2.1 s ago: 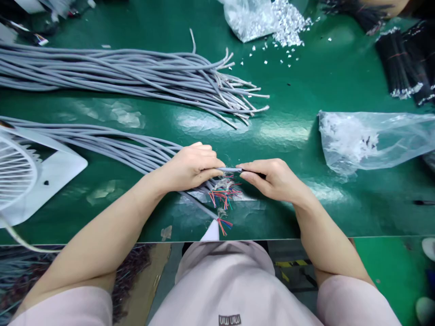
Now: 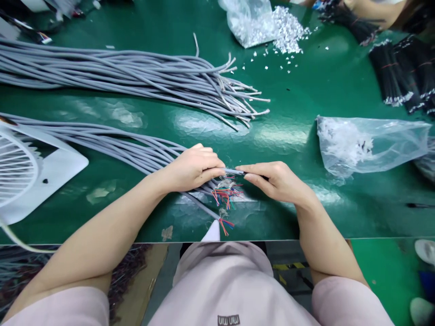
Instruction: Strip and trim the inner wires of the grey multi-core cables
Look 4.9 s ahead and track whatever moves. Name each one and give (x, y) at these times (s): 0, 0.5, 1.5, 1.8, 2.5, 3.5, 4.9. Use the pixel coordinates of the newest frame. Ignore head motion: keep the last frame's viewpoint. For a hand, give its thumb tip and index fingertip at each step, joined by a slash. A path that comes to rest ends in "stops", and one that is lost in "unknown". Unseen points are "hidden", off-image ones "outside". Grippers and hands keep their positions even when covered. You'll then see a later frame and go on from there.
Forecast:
small black snips: (251, 175) (253, 174) (254, 174) (253, 174) (253, 177) (251, 177) (247, 161)
left hand: (226, 172)/(222, 175) (226, 172)/(222, 173) (226, 173)/(223, 174) (225, 172)/(223, 174) (227, 174)/(223, 176) (227, 175)/(225, 177) (228, 180)/(220, 183)
right hand: (246, 178)/(234, 171) (245, 176)/(234, 170) (241, 174)/(237, 176) (241, 176)/(234, 174) (241, 179)/(230, 174) (238, 178)/(230, 174) (235, 179)/(237, 186)

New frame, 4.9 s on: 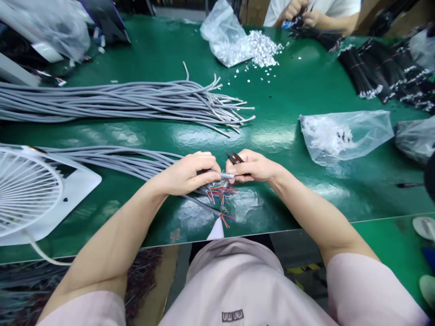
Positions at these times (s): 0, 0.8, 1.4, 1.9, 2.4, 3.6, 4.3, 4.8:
grey multi-core cable: (224, 176) (223, 152) (217, 153) hidden hidden (229, 171) stops
small black snips: (236, 159) (237, 150) (222, 147) (224, 150) (226, 152) (244, 173) stops
left hand: (222, 177)/(217, 181) (219, 148)/(218, 161) (222, 151)/(215, 164) unknown
right hand: (227, 175)/(231, 182) (219, 150)/(222, 153) (216, 148)/(218, 152) unknown

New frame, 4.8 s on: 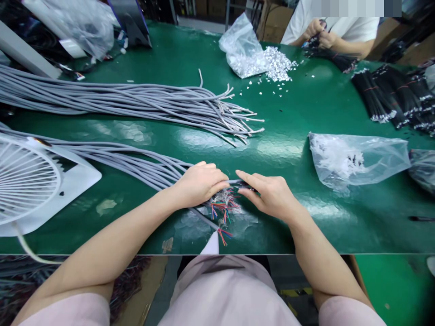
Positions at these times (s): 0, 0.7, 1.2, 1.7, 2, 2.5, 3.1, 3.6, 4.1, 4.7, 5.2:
grey multi-core cable: (232, 182) (225, 183) (224, 182) (223, 183) (223, 185) (222, 184) (224, 184) (224, 182) stops
left hand: (229, 184)/(226, 184) (222, 185)/(218, 187) (221, 182)/(218, 185) (220, 183)/(218, 186) (220, 184)/(218, 188) (218, 183)/(217, 188) (220, 184)/(219, 187) (221, 183)/(219, 186) stops
right hand: (241, 191)/(237, 173) (237, 190)/(230, 181) (234, 187)/(228, 183) (236, 188)/(227, 183) (236, 191)/(225, 184) (238, 190)/(225, 185) (238, 193)/(226, 183) (241, 191)/(230, 180) (241, 190)/(231, 178) (237, 187)/(228, 179) (235, 185)/(229, 185)

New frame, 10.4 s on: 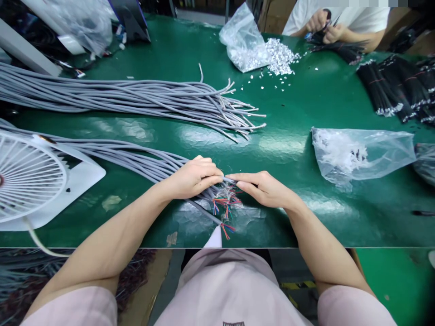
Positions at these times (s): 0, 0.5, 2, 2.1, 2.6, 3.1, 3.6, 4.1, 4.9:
small black snips: (246, 183) (252, 181) (247, 180) (246, 180) (245, 181) (247, 180) (246, 188) (251, 174) (227, 172)
left hand: (222, 179)/(222, 182) (222, 177)/(221, 181) (222, 176)/(222, 178) (222, 176)/(222, 178) (222, 176)/(221, 178) (220, 175)/(221, 178) (220, 170)/(222, 174) (223, 179)/(223, 181) (220, 187)/(209, 191)
right hand: (238, 184)/(223, 179) (238, 182)/(245, 183) (237, 180)/(228, 173) (237, 181)/(228, 172) (234, 181)/(226, 176) (234, 180)/(225, 180) (233, 176)/(225, 183) (236, 182)/(234, 184) (228, 175)/(235, 186)

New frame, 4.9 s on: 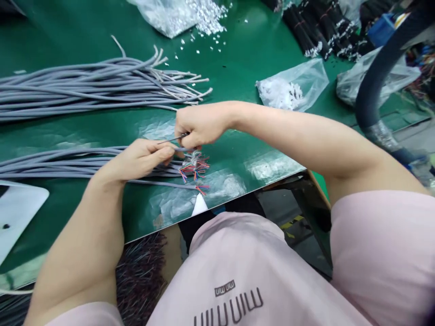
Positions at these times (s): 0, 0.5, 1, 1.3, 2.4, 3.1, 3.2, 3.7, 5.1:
grey multi-core cable: (177, 149) (161, 134) (143, 116) (140, 116) (179, 112) (182, 125) (185, 130) (188, 134) (186, 139)
small black snips: (180, 137) (175, 123) (167, 101) (163, 100) (190, 112) (203, 119) (205, 124) (193, 115) (190, 123)
left hand: (177, 151)/(173, 163) (151, 133)/(161, 143) (135, 114)/(159, 132) (132, 115)/(156, 136) (181, 119)/(187, 121) (180, 121)/(178, 143) (185, 127)/(181, 147) (186, 135)/(184, 148) (183, 135)/(185, 146)
right hand: (182, 139)/(194, 148) (164, 135)/(169, 143) (145, 109)/(142, 105) (134, 104)/(152, 117) (178, 110)/(193, 125) (194, 124)/(186, 124) (197, 130)/(193, 133) (186, 126)/(196, 130) (180, 131)/(195, 138)

